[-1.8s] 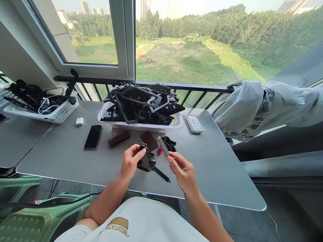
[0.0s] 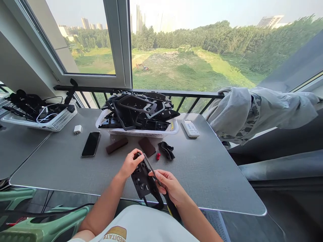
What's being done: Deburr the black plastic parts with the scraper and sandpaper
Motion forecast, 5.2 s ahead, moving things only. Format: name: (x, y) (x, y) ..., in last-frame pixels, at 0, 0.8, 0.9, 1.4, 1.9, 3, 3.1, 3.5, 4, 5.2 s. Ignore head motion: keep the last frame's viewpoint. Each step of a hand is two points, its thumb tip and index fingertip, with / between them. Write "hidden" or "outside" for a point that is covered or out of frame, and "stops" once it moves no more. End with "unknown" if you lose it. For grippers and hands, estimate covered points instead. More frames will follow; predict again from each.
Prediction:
black plastic molded frame part: (145, 182) (149, 167) (150, 166) (150, 164) (148, 163) (152, 183) (150, 183) (150, 183) (149, 183) (154, 148)
metal file with black and yellow handle: (161, 187) (168, 187) (167, 188) (170, 192) (170, 186) (178, 182) (178, 173) (176, 173) (179, 176) (189, 163)
left hand: (146, 154)/(142, 156) (142, 151)/(144, 152) (142, 152)/(145, 152) (142, 154)/(146, 151) (140, 152)/(142, 153) (139, 154)/(137, 157) (138, 152)/(138, 158) (140, 149)/(140, 158) (141, 150)/(139, 158) (138, 151)/(135, 146)
right hand: (155, 171)/(148, 177) (159, 168)/(155, 176) (159, 169)/(155, 177) (159, 171)/(155, 179) (162, 168)/(157, 175) (168, 166)/(163, 168) (168, 165)/(163, 166) (162, 167)/(157, 165) (162, 170)/(158, 168) (186, 148)/(182, 148)

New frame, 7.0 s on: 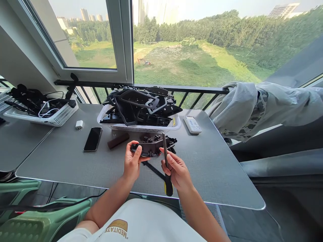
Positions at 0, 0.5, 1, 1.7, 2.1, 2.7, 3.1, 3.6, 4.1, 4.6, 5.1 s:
black plastic molded frame part: (154, 145) (154, 147) (139, 143) (138, 143) (155, 147) (154, 148) (142, 139) (138, 139) (140, 139) (143, 143) (141, 143)
metal file with black and yellow handle: (167, 165) (161, 165) (172, 176) (175, 175) (165, 169) (162, 171) (168, 183) (170, 186) (172, 186) (170, 185) (171, 192)
left hand: (142, 146)/(136, 143) (142, 148)/(142, 145) (137, 150)/(139, 147) (139, 149)/(139, 145) (146, 150)/(141, 148) (145, 150)/(142, 148) (135, 148)/(138, 145) (139, 152)/(142, 146) (141, 151)/(140, 145) (140, 148)/(134, 148) (139, 153)/(134, 152)
right hand: (167, 154)/(157, 149) (160, 155)/(152, 150) (159, 168)/(153, 162) (160, 166)/(156, 158) (162, 158)/(156, 152) (158, 158)/(152, 153) (159, 165)/(152, 168) (157, 166)/(149, 168) (160, 166)/(152, 169) (160, 167)/(154, 168) (157, 171)/(153, 172)

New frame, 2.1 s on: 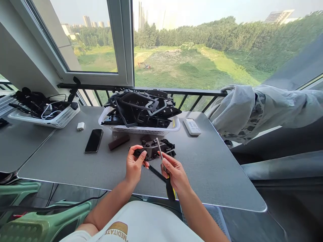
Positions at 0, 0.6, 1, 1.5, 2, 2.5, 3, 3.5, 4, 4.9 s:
black plastic molded frame part: (155, 148) (154, 149) (142, 140) (138, 140) (140, 140) (143, 144) (141, 144) (143, 144) (149, 147) (139, 144)
metal file with black and yellow handle: (165, 169) (162, 171) (168, 183) (169, 186) (171, 186) (170, 185) (171, 191) (170, 192) (172, 176) (170, 182)
left hand: (146, 150)/(141, 148) (146, 151)/(143, 149) (135, 149)/(139, 146) (140, 153)/(143, 146) (141, 152)/(140, 146) (141, 149)/(135, 149) (139, 154)/(134, 153) (139, 153)/(134, 153) (139, 150)/(133, 148) (140, 154)/(140, 149)
right hand: (162, 158)/(156, 152) (158, 159)/(152, 154) (159, 165)/(152, 169) (157, 166)/(149, 168) (160, 165)/(152, 169) (160, 167)/(154, 169) (157, 171)/(153, 173) (157, 173)/(152, 175) (167, 159)/(161, 155) (162, 168)/(153, 165)

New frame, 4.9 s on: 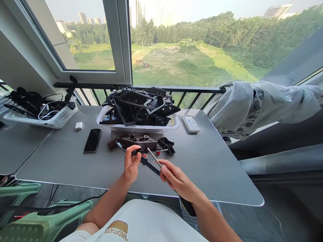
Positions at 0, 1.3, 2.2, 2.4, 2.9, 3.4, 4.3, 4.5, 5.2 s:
black plastic molded frame part: (138, 143) (142, 142) (131, 142) (130, 141) (138, 142) (139, 142) (127, 145) (125, 147) (123, 146)
metal file with black and yellow handle: (170, 180) (164, 172) (168, 179) (168, 179) (168, 172) (166, 172) (168, 167) (168, 172) (168, 172)
left hand: (139, 153)/(139, 148) (144, 150)/(134, 141) (139, 153)/(137, 146) (139, 152)/(136, 146) (139, 147)/(130, 139) (140, 147)/(133, 142) (143, 151)/(133, 139) (142, 152)/(133, 141) (142, 153)/(132, 142)
right hand: (161, 166)/(152, 164) (159, 159)/(152, 153) (155, 166)/(148, 163) (157, 167)/(148, 166) (162, 162)/(152, 157) (161, 158)/(152, 150) (161, 160)/(155, 153) (159, 164)/(153, 157) (159, 164)/(153, 157)

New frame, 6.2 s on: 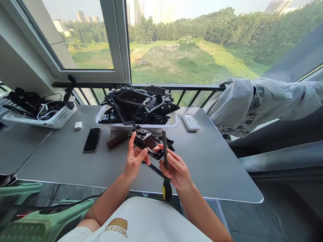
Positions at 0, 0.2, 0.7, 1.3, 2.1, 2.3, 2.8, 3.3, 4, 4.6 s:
black plastic molded frame part: (147, 141) (151, 139) (156, 138) (155, 138) (155, 138) (155, 137) (146, 141) (139, 141) (126, 139) (126, 138)
metal file with black and yellow handle: (166, 165) (166, 164) (163, 166) (159, 166) (160, 166) (159, 166) (164, 167) (164, 166) (179, 171) (176, 164)
left hand: (146, 149)/(135, 132) (147, 152)/(138, 140) (150, 154)/(151, 152) (151, 156)/(151, 156) (152, 154)/(144, 154) (154, 153)/(143, 155) (152, 155)/(151, 150) (145, 149)/(149, 153) (142, 146)/(144, 149) (140, 145)/(143, 147)
right hand: (166, 153)/(156, 145) (166, 155)/(158, 146) (162, 163)/(157, 151) (158, 163)/(153, 151) (159, 163)/(158, 151) (158, 163)/(155, 151) (167, 156)/(160, 146) (160, 154)/(154, 144) (166, 162)/(158, 153) (165, 160)/(159, 150)

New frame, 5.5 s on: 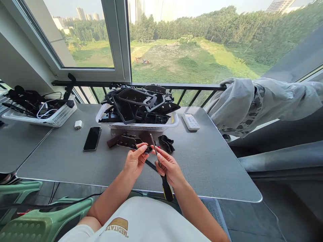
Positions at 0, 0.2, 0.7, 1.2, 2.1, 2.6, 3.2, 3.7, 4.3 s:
black plastic molded frame part: (133, 142) (133, 142) (134, 141) (136, 141) (129, 136) (126, 134) (132, 135) (154, 141) (162, 139)
metal file with black and yellow handle: (161, 167) (161, 168) (161, 166) (162, 165) (173, 169) (174, 168) (173, 166) (170, 165) (172, 162)
left hand: (149, 145)/(145, 144) (149, 145)/(145, 145) (150, 145)/(145, 145) (150, 147)/(146, 148) (142, 143)/(141, 143) (141, 144)/(141, 143) (141, 143)/(141, 144) (141, 143)/(141, 141) (148, 151)/(141, 138)
right hand: (157, 153)/(151, 146) (157, 154)/(151, 146) (157, 153)/(151, 145) (158, 150)/(153, 142) (161, 161)/(155, 151) (163, 162)/(156, 152) (166, 154)/(160, 146) (169, 149)/(160, 144) (174, 147)/(166, 141)

